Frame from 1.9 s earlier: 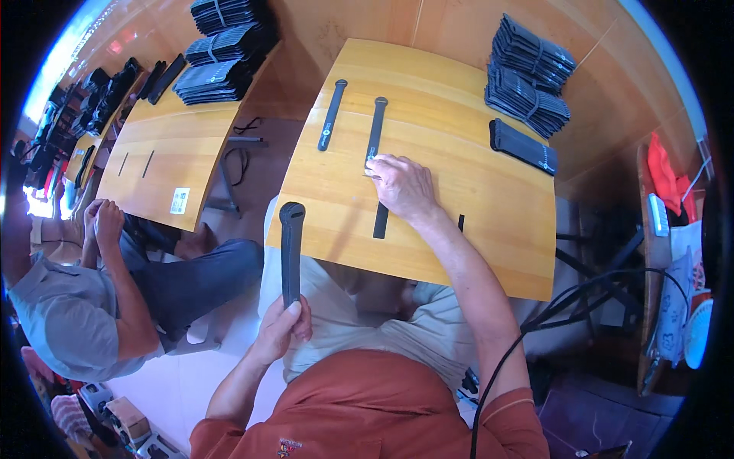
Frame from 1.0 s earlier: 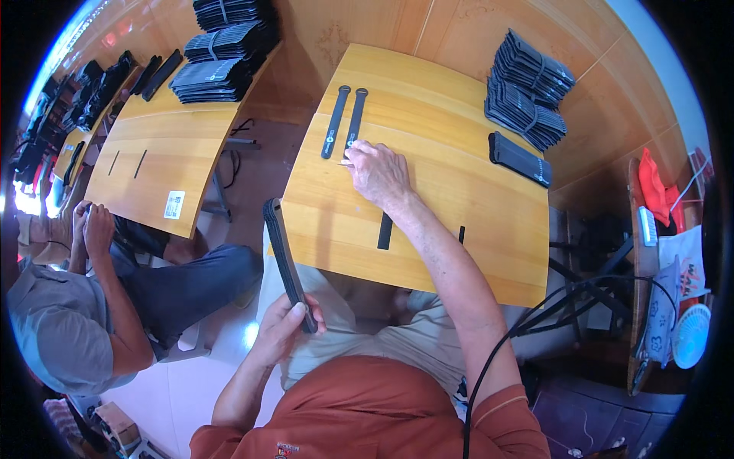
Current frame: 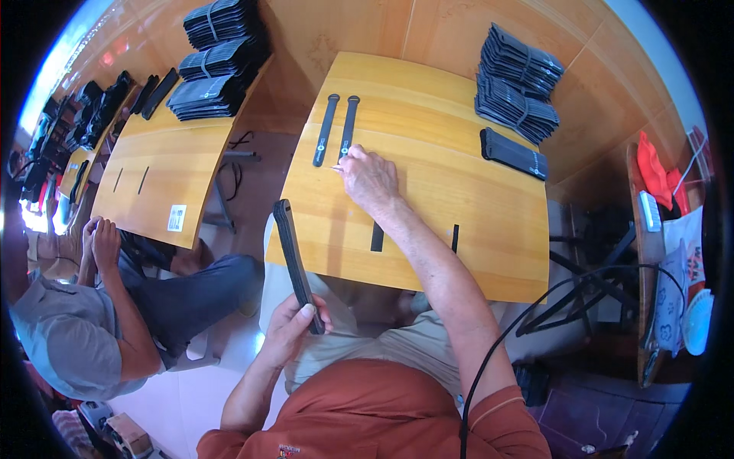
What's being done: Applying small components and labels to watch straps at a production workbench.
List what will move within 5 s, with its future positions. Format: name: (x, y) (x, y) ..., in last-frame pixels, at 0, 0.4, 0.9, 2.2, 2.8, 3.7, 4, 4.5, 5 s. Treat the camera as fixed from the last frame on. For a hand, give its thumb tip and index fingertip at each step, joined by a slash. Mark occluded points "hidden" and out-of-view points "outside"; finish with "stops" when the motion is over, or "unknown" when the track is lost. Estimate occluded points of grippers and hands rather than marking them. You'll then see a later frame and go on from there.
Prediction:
stack of black straps: (296, 266) (295, 267) (280, 262) (300, 277) (298, 280) (296, 288) (306, 280) (304, 282) (312, 289)
thin metal pick tool: (337, 169) hidden hidden (371, 302) (368, 299) (367, 301) hidden hidden hidden
left hand: (308, 307)/(321, 304) (311, 308)/(323, 302) (322, 285)/(326, 269) (353, 302)/(345, 281) (354, 299)/(344, 282) (355, 304)/(346, 290) (353, 304)/(350, 287) (362, 313)/(351, 299) (369, 338)/(357, 320)
right hand: (341, 170)/(348, 169) (345, 175)/(351, 167) (372, 290)/(366, 275) (385, 313)/(382, 298) (390, 313)/(381, 296) (383, 309)/(378, 298) (383, 312)/(378, 298) (385, 320)/(372, 306) (388, 335)/(371, 324)

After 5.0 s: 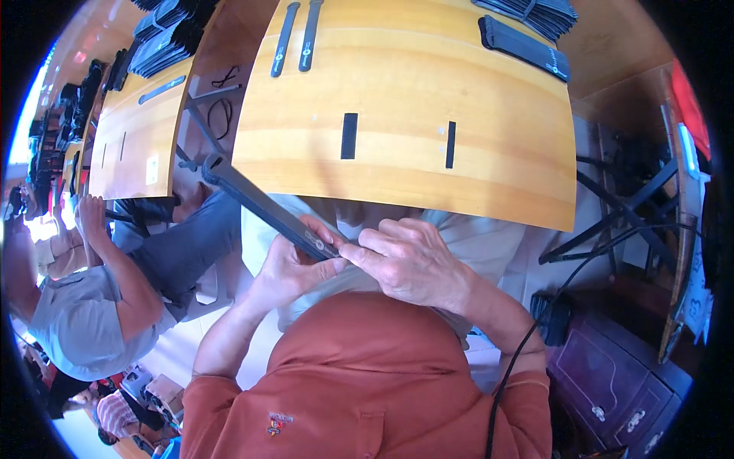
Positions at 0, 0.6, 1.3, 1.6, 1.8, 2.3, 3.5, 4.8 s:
stack of black straps: (273, 212) (296, 222) (322, 198) (325, 181) (343, 189) (299, 222) (287, 205) (232, 187)
black strap with logo: hidden hidden hidden hidden hidden (558, 64) (342, 27) (335, 37)
left hand: (346, 267)/(332, 245) (341, 289)/(335, 263) (327, 275)/(336, 255) (328, 266)/(338, 250) (332, 264)/(342, 251) (298, 285)/(299, 280) (297, 263)/(299, 258) (290, 218)/(290, 194)
right hand: (370, 262)/(347, 250) (370, 283)/(355, 272) (352, 268)/(345, 256) (341, 280)/(334, 260) (345, 271)/(338, 251) (559, 40)/(559, 35) (336, 75)/(344, 62) (346, 223)/(337, 203)

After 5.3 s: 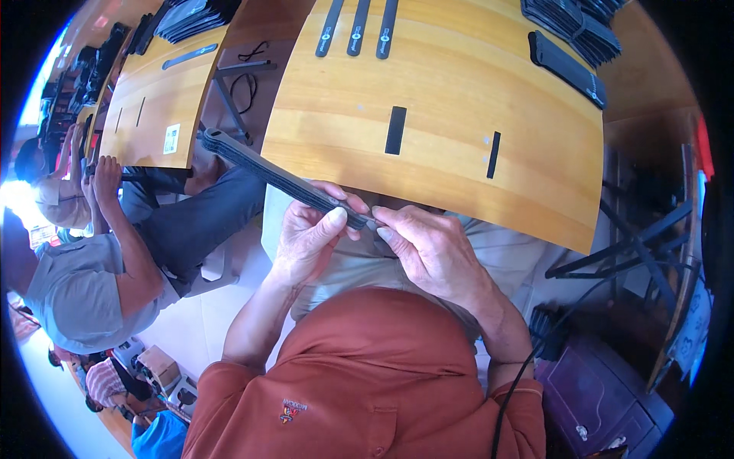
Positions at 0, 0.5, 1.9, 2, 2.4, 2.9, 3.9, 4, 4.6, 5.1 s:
stack of black straps: (284, 180) (284, 180) (277, 195) (278, 192) (283, 204) (293, 197) (344, 204) (342, 199) (362, 219) (319, 212)
black strap with logo: hidden hidden hidden hidden hidden hidden hidden hidden (509, 127) (538, 33)
left hand: (340, 215)/(341, 191) (342, 214)/(342, 193) (346, 210)/(346, 198) (347, 208)/(348, 196) (363, 218)/(351, 198) (363, 230)/(355, 211) (354, 270)/(364, 258) (352, 266)/(364, 256) (328, 276)/(333, 270) (312, 276)/(316, 270)
right hand: (384, 234)/(379, 212) (385, 234)/(380, 213) (386, 230)/(375, 202) (387, 228)/(375, 203) (392, 229)/(380, 206) (392, 239)/(370, 215) (382, 260)/(381, 252) (378, 264)/(378, 256) (588, 79)/(587, 77) (552, 28)/(555, 25)

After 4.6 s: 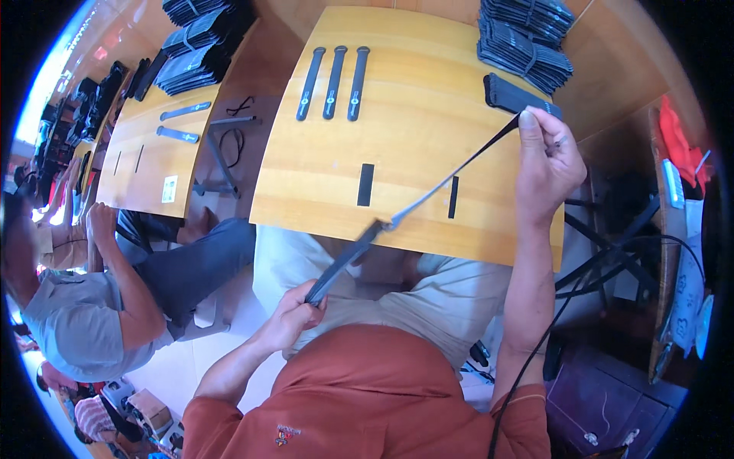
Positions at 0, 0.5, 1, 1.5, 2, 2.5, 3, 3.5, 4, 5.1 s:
stack of black straps: (342, 264) (304, 259) (299, 256) (296, 251) (299, 244) (308, 228) (279, 222) (281, 237) (280, 235) (276, 265)
black strap with logo: (461, 170) (485, 77) (394, 86) (385, 78) (383, 79) (382, 95) stops
left hand: (314, 315)/(318, 310) (300, 316)/(303, 311) (302, 310)/(304, 302) (306, 302)/(308, 294) (305, 288)/(313, 291) (301, 272)/(329, 271) (311, 244)/(317, 230) (334, 263)/(331, 246) (332, 258)/(331, 244) (343, 266)/(337, 247)
right hand: (528, 112)/(528, 111) (497, 71)/(499, 67) (397, 134)/(394, 127) (383, 121)/(385, 115) (381, 126)/(384, 117) (403, 141)/(402, 130) (385, 245)/(377, 227) (369, 277)/(363, 261) (370, 276)/(363, 259) (378, 276)/(367, 258)

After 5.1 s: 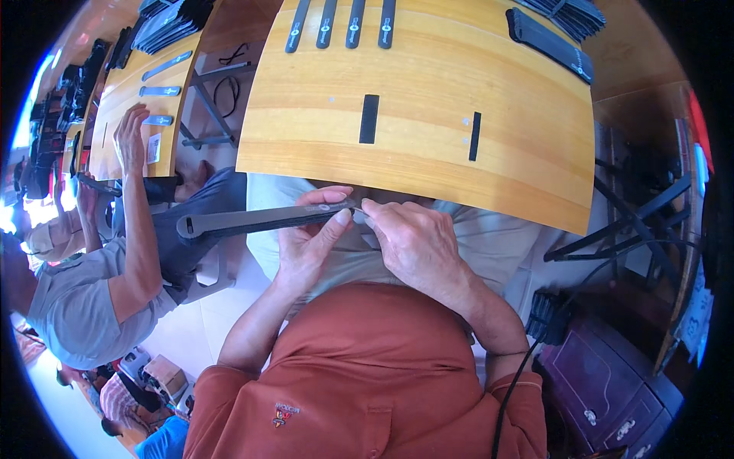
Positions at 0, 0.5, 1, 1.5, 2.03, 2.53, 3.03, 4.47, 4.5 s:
stack of black straps: (266, 219) (273, 235) (274, 212) (278, 199) (299, 201) (303, 210) (295, 185) (354, 220) (355, 218)
left hand: (345, 215)/(337, 193) (351, 221)/(342, 201) (347, 222)/(344, 207) (345, 225)/(338, 209) (353, 262)/(350, 243) (345, 281)/(347, 261) (350, 255)/(348, 230) (307, 279)/(309, 277) (307, 278)/(308, 277)
right hand: (385, 227)/(373, 206) (385, 236)/(373, 211) (394, 226)/(373, 205) (368, 233)/(358, 219) (383, 258)/(361, 249) (377, 274)/(361, 266) (369, 250)/(357, 237) (594, 76)/(586, 72) (594, 70)/(586, 66)

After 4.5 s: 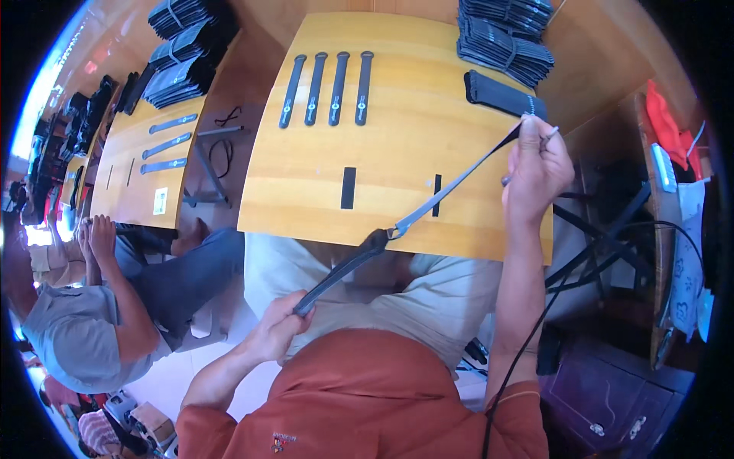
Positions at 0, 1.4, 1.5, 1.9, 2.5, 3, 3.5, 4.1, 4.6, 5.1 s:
stack of black straps: (339, 272) (299, 258) (300, 257) (303, 253) (301, 245) (277, 240) (274, 248) (261, 267) (266, 263) (270, 276)
black strap with logo: (463, 177) (396, 85) (394, 85) (392, 86) (392, 94) stops
thin metal pick tool: (550, 134) hidden hidden hidden (413, 139) hidden hidden hidden hidden hidden
left hand: (300, 323)/(301, 323) (285, 295)/(315, 304) (289, 295)/(317, 301) (307, 295)/(329, 293) (322, 290)/(336, 278) (329, 273)/(328, 255) (324, 274)/(322, 258) (334, 276)/(325, 263) (331, 268)/(330, 251) (340, 275)/(337, 261)
right hand: (529, 119)/(524, 117) (395, 126)/(396, 123) (393, 127)/(396, 124) (392, 127)/(392, 123) (410, 153)/(421, 128) (374, 274)/(365, 253) (367, 292)/(360, 273) (370, 293)/(359, 266) (373, 285)/(357, 260) (377, 289)/(360, 266)

